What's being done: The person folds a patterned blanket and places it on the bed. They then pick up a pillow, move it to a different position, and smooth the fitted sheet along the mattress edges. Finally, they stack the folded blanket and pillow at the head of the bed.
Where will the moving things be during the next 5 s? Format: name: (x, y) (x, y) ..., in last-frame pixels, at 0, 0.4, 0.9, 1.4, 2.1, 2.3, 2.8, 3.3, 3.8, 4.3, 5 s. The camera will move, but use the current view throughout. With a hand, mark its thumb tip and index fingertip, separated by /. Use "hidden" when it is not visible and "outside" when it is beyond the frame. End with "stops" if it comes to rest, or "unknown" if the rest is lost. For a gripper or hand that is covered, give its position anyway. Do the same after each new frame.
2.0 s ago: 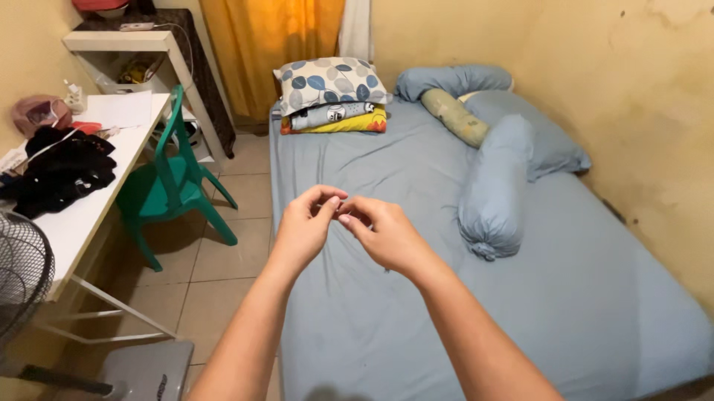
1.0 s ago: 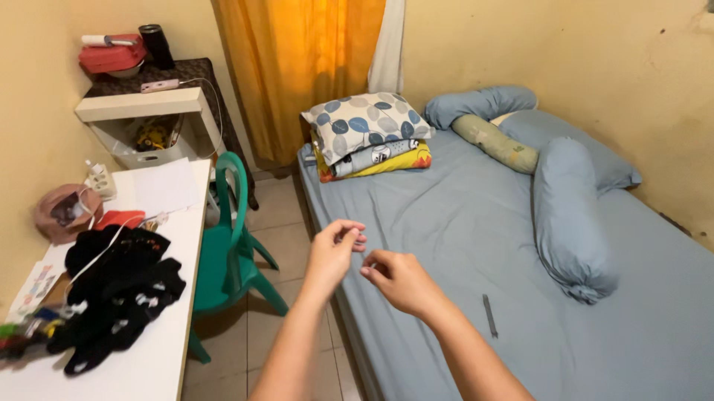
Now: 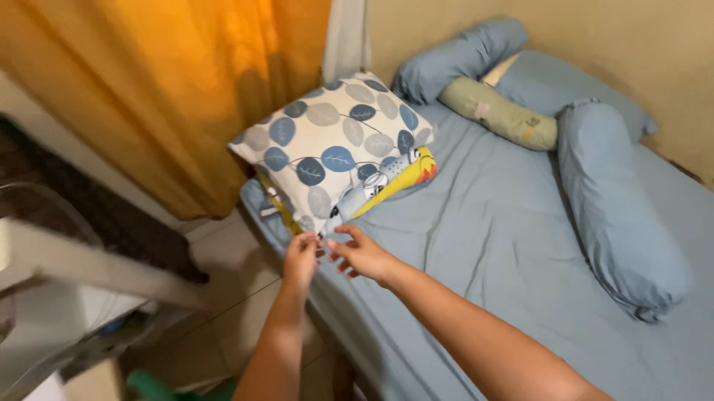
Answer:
leaf-patterned pillow: (332, 145) (332, 145) (328, 154) (321, 118) outside outside outside outside outside outside (674, 223)
left hand: (314, 241)/(315, 236) (306, 231)/(299, 233) (315, 200)/(320, 205) (427, 142)/(436, 132) outside outside outside outside outside outside outside
right hand: (331, 244)/(335, 232) (328, 193)/(321, 202) (348, 200)/(335, 211) (446, 243)/(492, 202) outside outside outside outside outside outside outside

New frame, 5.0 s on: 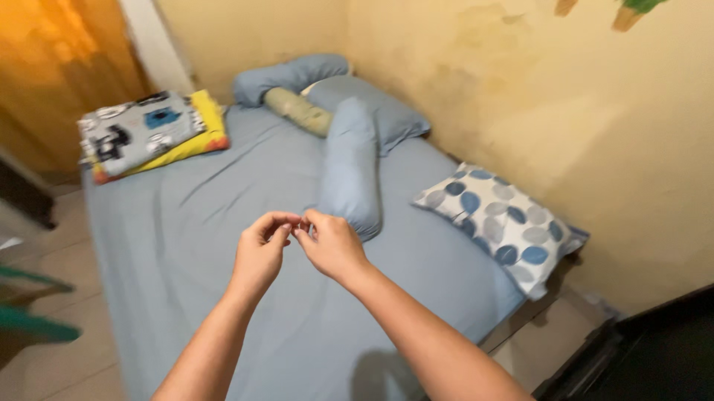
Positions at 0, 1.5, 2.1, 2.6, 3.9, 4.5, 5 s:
folded grey cartoon and yellow blankets: (153, 133) (153, 133) (153, 133) (153, 133) (161, 134) (156, 168) (184, 158)
left hand: (285, 226)/(295, 222) outside outside (16, 120)/(23, 118) (98, 156)/(98, 164) (111, 129)/(123, 129) (126, 104)/(135, 109)
right hand: (296, 231)/(304, 232) outside outside (56, 122)/(68, 126) (144, 138)/(148, 147) (143, 120)/(147, 129) (167, 116)/(171, 119)

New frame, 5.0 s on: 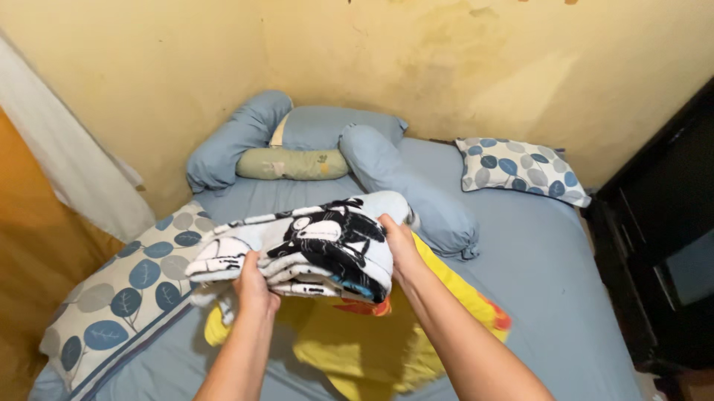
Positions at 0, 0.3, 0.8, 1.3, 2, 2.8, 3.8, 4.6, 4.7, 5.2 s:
folded grey cartoon and yellow blankets: (329, 267) (300, 273) (401, 236) stops
leaf-patterned pillow with striped edge: (123, 299) (123, 299) (123, 299) (138, 263) (47, 288) (555, 292) (691, 260) (587, 141) (581, 124) (538, 132)
left hand: (257, 251)/(262, 250) (254, 295)/(238, 292) (125, 358)/(116, 367) (90, 336)/(101, 339) (105, 185)/(149, 176) (662, 234)/(676, 241) outside (648, 76)/(628, 73) (635, 68)/(614, 68) (586, 123)/(577, 116)
right hand: (380, 218)/(369, 221) (358, 282)/(376, 286) (130, 294)/(146, 285) (99, 302)/(103, 311) (226, 281)/(246, 206) (658, 354)/(685, 317) outside (708, 94)/(713, 84) (696, 78)/(701, 67) (603, 151)/(591, 143)

